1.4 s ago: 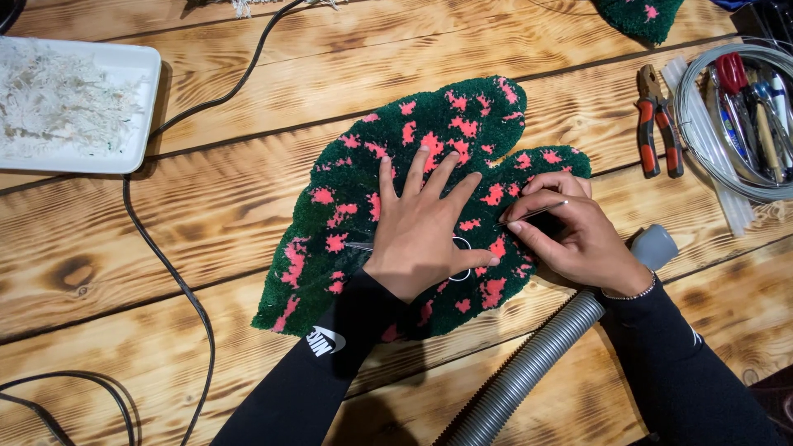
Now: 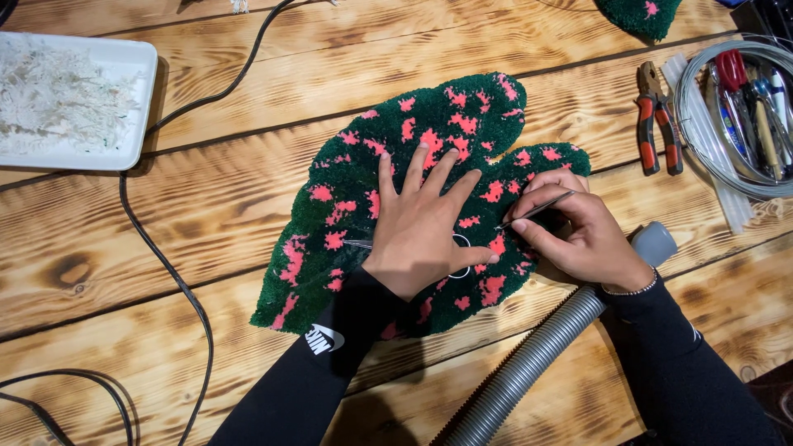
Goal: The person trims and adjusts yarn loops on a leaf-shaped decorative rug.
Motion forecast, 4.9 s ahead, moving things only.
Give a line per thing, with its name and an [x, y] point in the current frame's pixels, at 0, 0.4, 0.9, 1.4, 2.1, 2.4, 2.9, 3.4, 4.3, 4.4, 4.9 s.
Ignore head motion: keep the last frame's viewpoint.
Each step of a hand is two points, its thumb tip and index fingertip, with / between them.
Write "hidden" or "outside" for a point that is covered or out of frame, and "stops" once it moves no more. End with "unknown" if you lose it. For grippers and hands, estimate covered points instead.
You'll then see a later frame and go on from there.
metal tweezers: [535, 211] [533, 210] [467, 132] [483, 191] [493, 208] [498, 210] [497, 204] [494, 197] stops
silver scissors: [414, 250] [414, 250] [433, 252] [518, 296] [559, 273] [555, 270] [555, 268] [554, 265] [550, 261] stops
left hand: [491, 265]/[474, 169] [508, 244]/[517, 192] [462, 172]/[464, 149] [485, 212]/[490, 205] [494, 225]/[491, 216] [496, 226]/[493, 217] [497, 222]/[492, 217] [498, 216]/[488, 214] stops
right hand: [517, 230]/[517, 219] [518, 231]/[517, 211] [458, 279]/[446, 247] [566, 341]/[556, 311] [595, 330]/[605, 301] [591, 329]/[602, 306] [589, 325]/[593, 294] [588, 321]/[590, 290] [581, 313]/[586, 287] [583, 310]/[586, 285] [590, 313]/[594, 294]

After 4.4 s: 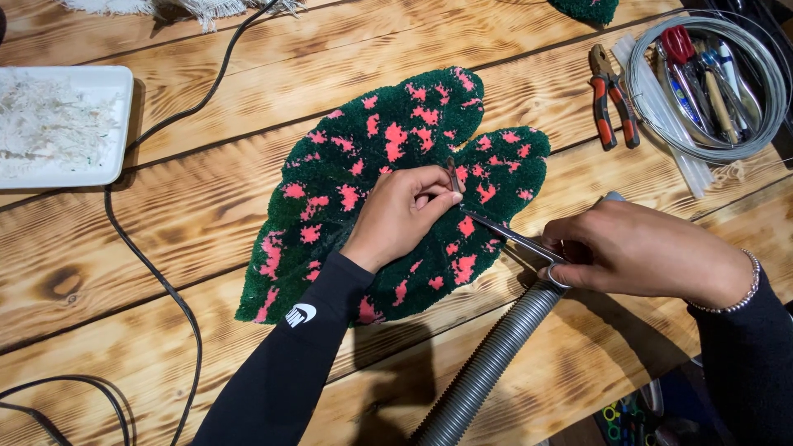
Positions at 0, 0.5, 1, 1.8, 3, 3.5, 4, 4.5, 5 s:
metal tweezers: [454, 180] [452, 178] [452, 179] [455, 180] [375, 153] [441, 176] [454, 182] stops
left hand: [459, 196]/[452, 198] [458, 196]/[449, 197] [458, 195]/[451, 197] [461, 197]/[454, 196] [379, 180]/[372, 184] [448, 195]/[439, 194] [460, 201]/[451, 200] [456, 202]/[447, 202] [461, 199]/[454, 198]

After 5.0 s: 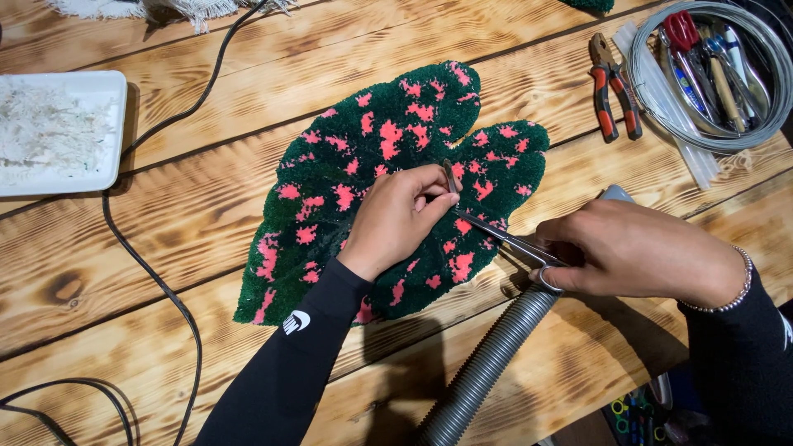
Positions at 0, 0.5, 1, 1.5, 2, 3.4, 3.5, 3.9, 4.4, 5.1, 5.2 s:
metal tweezers: [451, 181] [450, 177] [448, 174] [449, 175] [449, 175] [423, 155] [402, 148] [386, 163] [406, 154] [431, 175] [431, 175]
left hand: [456, 196]/[449, 195] [455, 193]/[450, 191] [452, 190]/[448, 190] [455, 191]/[450, 191] [454, 191]/[450, 187] [432, 177]/[428, 172] [412, 171]/[403, 173] [390, 181]/[383, 184] [417, 172]/[412, 169] [437, 195]/[432, 191] [438, 195]/[431, 193]
right hand: [542, 285]/[544, 265] [543, 285]/[548, 264] [546, 279]/[551, 256] [547, 279]/[547, 258] [546, 281]/[548, 258] [553, 283]/[554, 258] [553, 283]/[555, 257] [543, 284]/[565, 266] [535, 281]/[541, 254] [528, 278]/[535, 259] [529, 279]/[536, 260]

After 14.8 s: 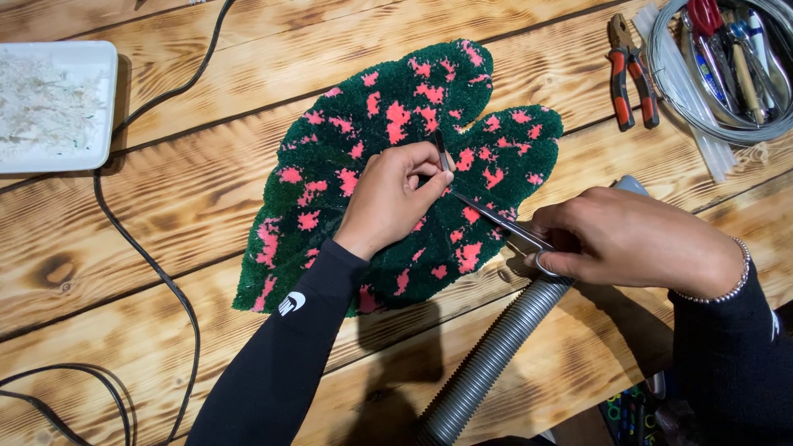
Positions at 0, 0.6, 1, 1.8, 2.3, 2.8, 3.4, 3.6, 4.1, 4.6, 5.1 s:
metal tweezers: [442, 156] [444, 157] [443, 156] [394, 142] [387, 138] [442, 160] stops
left hand: [449, 174]/[441, 176] [450, 176]/[443, 178] [450, 175]/[444, 176] [400, 160]/[389, 163] [393, 161]/[385, 162] [449, 182]/[442, 176] stops

